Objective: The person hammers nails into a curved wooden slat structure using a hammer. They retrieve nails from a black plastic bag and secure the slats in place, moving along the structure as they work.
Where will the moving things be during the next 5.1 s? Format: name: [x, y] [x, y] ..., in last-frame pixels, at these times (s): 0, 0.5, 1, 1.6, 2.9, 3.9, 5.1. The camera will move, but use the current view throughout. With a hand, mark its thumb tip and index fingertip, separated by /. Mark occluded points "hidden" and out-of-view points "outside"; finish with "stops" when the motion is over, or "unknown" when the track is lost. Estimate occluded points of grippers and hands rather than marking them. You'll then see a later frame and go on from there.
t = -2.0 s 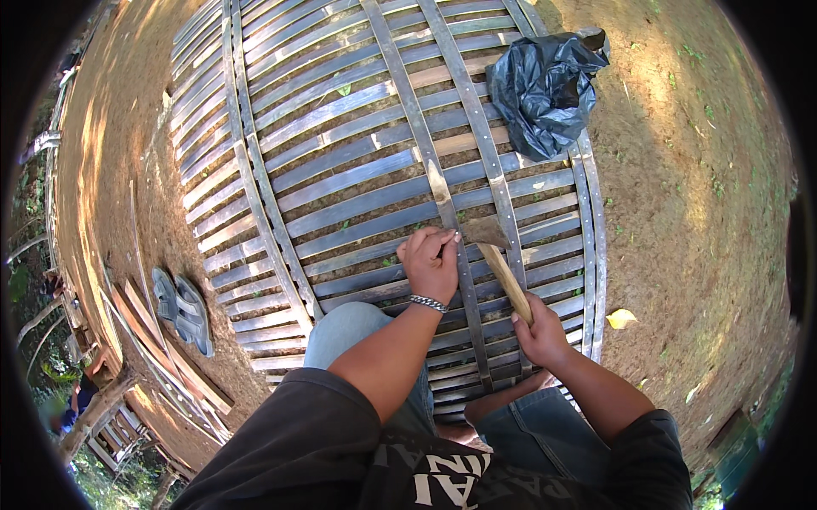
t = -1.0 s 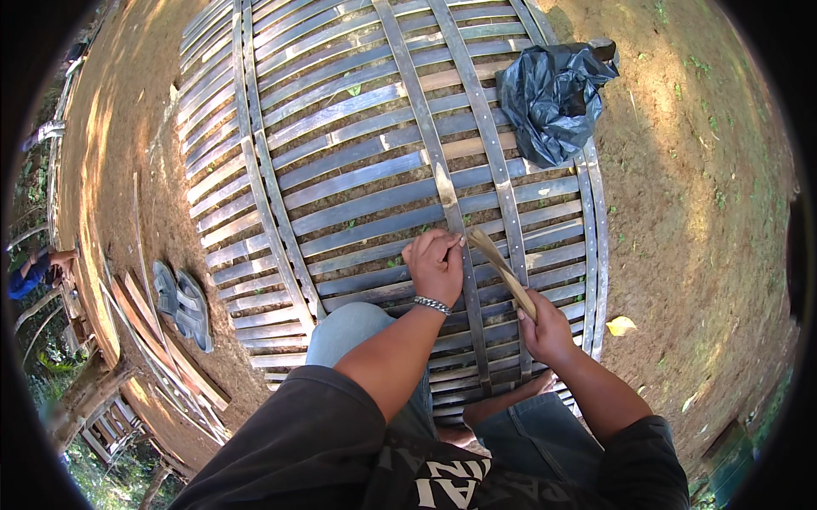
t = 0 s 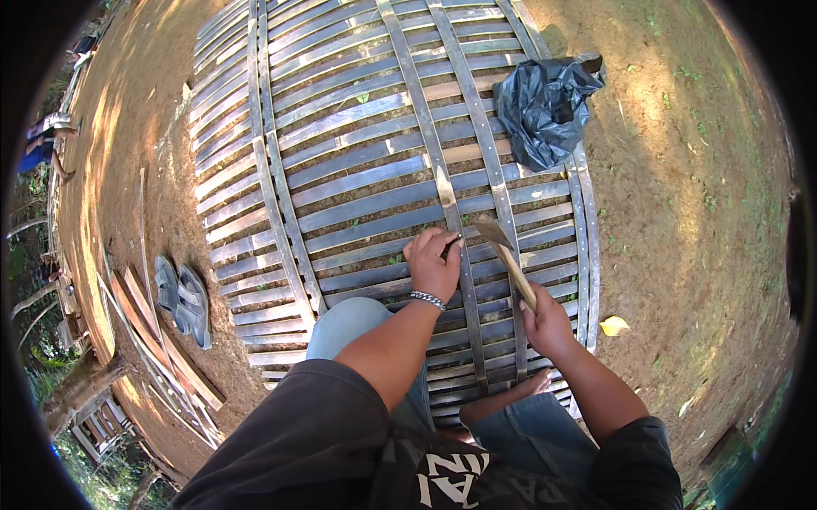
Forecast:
wooden-handled hatchet: [507, 258] [497, 267] [494, 270] [539, 291] [486, 264] [525, 250] outside
left hand: [454, 244]/[451, 237] [425, 202]/[401, 179] [424, 205]/[404, 182] unknown
right hand: [524, 306]/[526, 285] [513, 317]/[516, 294] [510, 311]/[514, 292] [515, 308]/[519, 289] [521, 303]/[523, 289] [543, 294]/[548, 279] [488, 29]/[501, 37]

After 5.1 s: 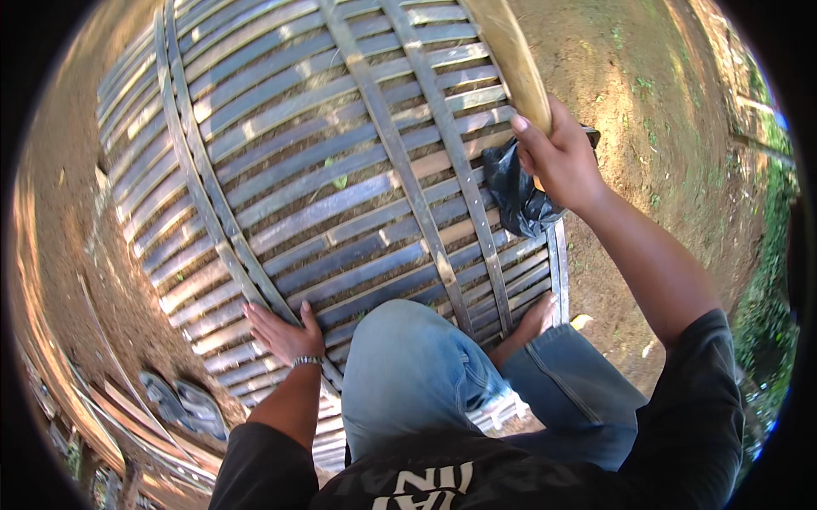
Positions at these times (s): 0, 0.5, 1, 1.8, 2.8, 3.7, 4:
wooden-handled hatchet: [511, 54] [683, 208] [702, 369] [642, 294] [633, 295] [594, 353] [598, 398]
small metal nail: hidden hidden hidden hidden hidden [434, 247] [458, 262]
left hand: [302, 304]/[248, 304] [292, 282]/[243, 284] [298, 275]/[245, 274] [537, 168]/[531, 153] [511, 163]/[507, 162] [435, 253]/[432, 241] [456, 275]/[452, 258]
right hand: [512, 117]/[516, 117] [656, 267]/[662, 255] [657, 411]/[661, 391] [619, 344]/[613, 326] [609, 348]/[604, 328] [559, 397]/[558, 376] [558, 440]/[558, 416]

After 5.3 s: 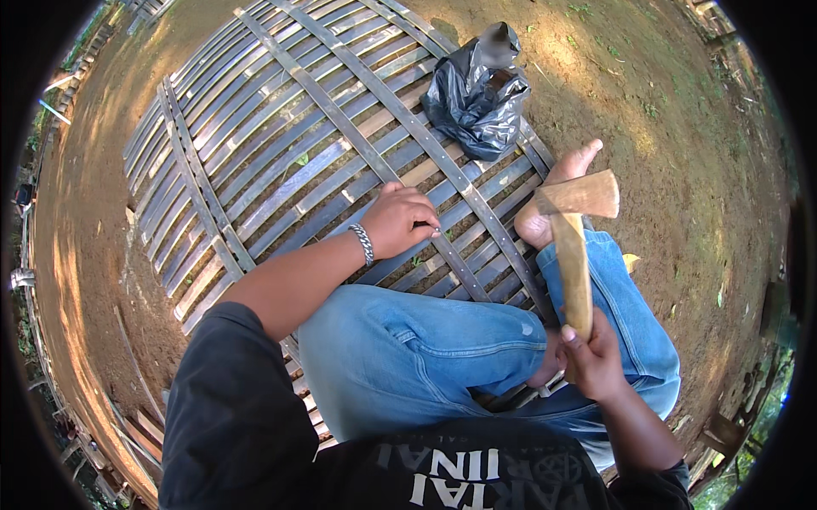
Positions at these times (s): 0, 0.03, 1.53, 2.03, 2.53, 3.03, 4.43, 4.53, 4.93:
wooden-handled hatchet: [571, 242] [564, 246] [485, 254] [508, 254] [489, 254] [486, 250] [480, 247] [500, 232] [538, 246]
right hand: [564, 329]/[562, 317] [558, 330]/[557, 318] [518, 297]/[517, 277] [519, 296]/[520, 275] [518, 298]/[518, 279] [516, 293]/[517, 272] stops

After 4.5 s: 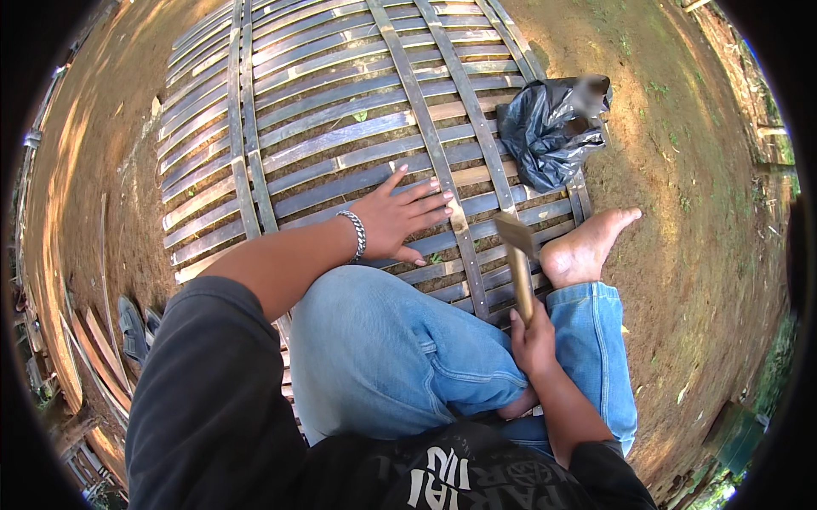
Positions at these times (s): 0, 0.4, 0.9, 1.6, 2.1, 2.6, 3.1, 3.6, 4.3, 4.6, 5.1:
wooden-handled hatchet: [518, 261] [550, 287] [499, 273] [495, 259] [506, 255] [507, 255] [513, 253] [516, 255] [503, 260] [490, 250] [505, 249]
small metal nail: hidden hidden hidden hidden hidden hidden [460, 170] [453, 208] stops
right hand: [513, 318]/[522, 302] [514, 322]/[522, 307] [506, 321]/[514, 305] [495, 316]/[504, 302] [498, 312]/[507, 300] [498, 312]/[507, 300] [502, 311]/[509, 300] [502, 314]/[510, 302] [503, 316]/[511, 297] [499, 308]/[508, 283] [503, 307]/[513, 281]

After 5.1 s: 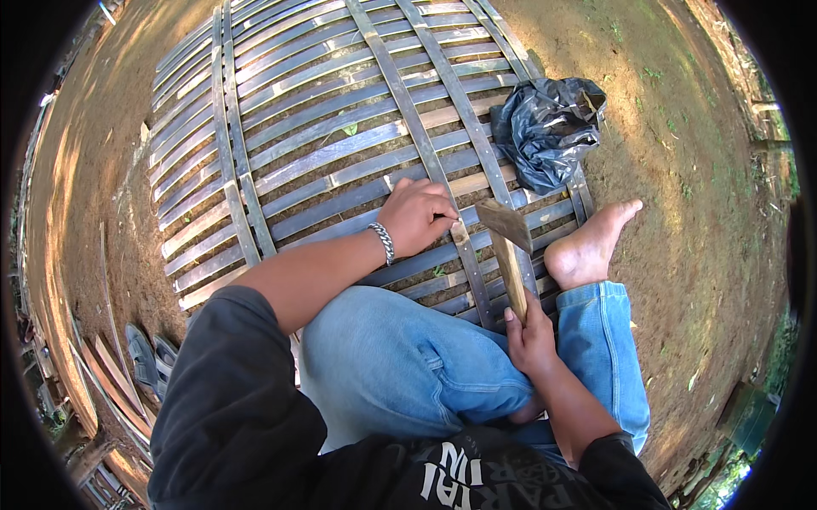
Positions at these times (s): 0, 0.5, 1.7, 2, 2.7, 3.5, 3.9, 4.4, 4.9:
wooden-handled hatchet: [507, 255] [491, 257] [507, 253] [490, 256] [481, 258] [532, 248] [547, 287] [538, 281] [534, 281]
left hand: [452, 225]/[449, 223] [450, 224]/[448, 224] [473, 147]/[480, 114] [476, 151]/[481, 117] [473, 149]/[478, 117] [472, 141]/[473, 110] [544, 143]/[548, 144] [525, 137]/[530, 135] [546, 136]/[545, 131]
right hand: [508, 314]/[516, 287] [504, 314]/[512, 288] [511, 312]/[519, 287] [509, 313]/[517, 289] [507, 315]/[512, 291] [524, 315]/[532, 300] [530, 351]/[531, 344] [522, 349]/[524, 341] [518, 351]/[520, 338]

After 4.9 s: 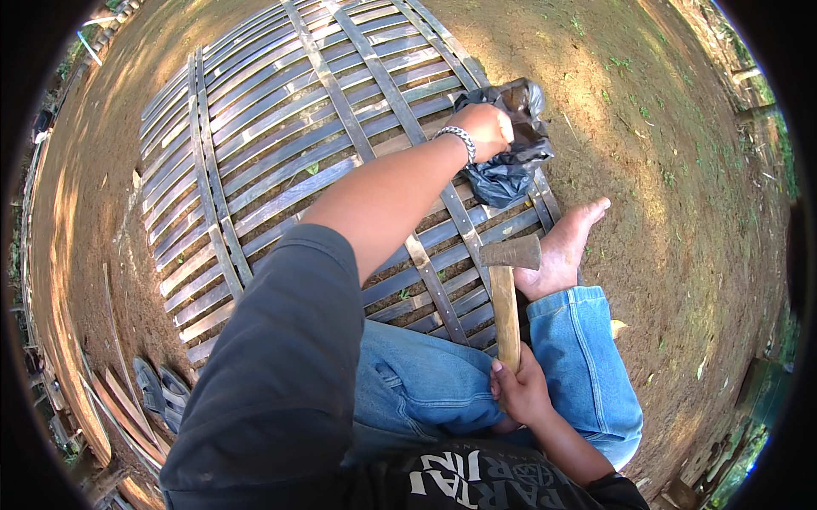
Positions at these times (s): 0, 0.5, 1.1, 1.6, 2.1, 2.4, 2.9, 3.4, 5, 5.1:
wooden-handled hatchet: [504, 293] [506, 295] [502, 294] [504, 292] [484, 285] [452, 251] [443, 244] [458, 242] [473, 236] [450, 243]
small metal nail: hidden [461, 153] [393, 220] [402, 214] [406, 217] [407, 216] [407, 215] hidden hidden hidden
left hand: [503, 147]/[503, 142] [452, 155]/[448, 152] [392, 226]/[393, 221] [399, 216]/[397, 212] [404, 219]/[401, 216] stops
right hand: [493, 364]/[496, 351] [492, 362]/[496, 354] [491, 362]/[497, 352] [489, 360]/[496, 353] [481, 357]/[492, 335] [465, 315]/[473, 285] [459, 305]/[466, 276] [462, 305]/[470, 275] stops

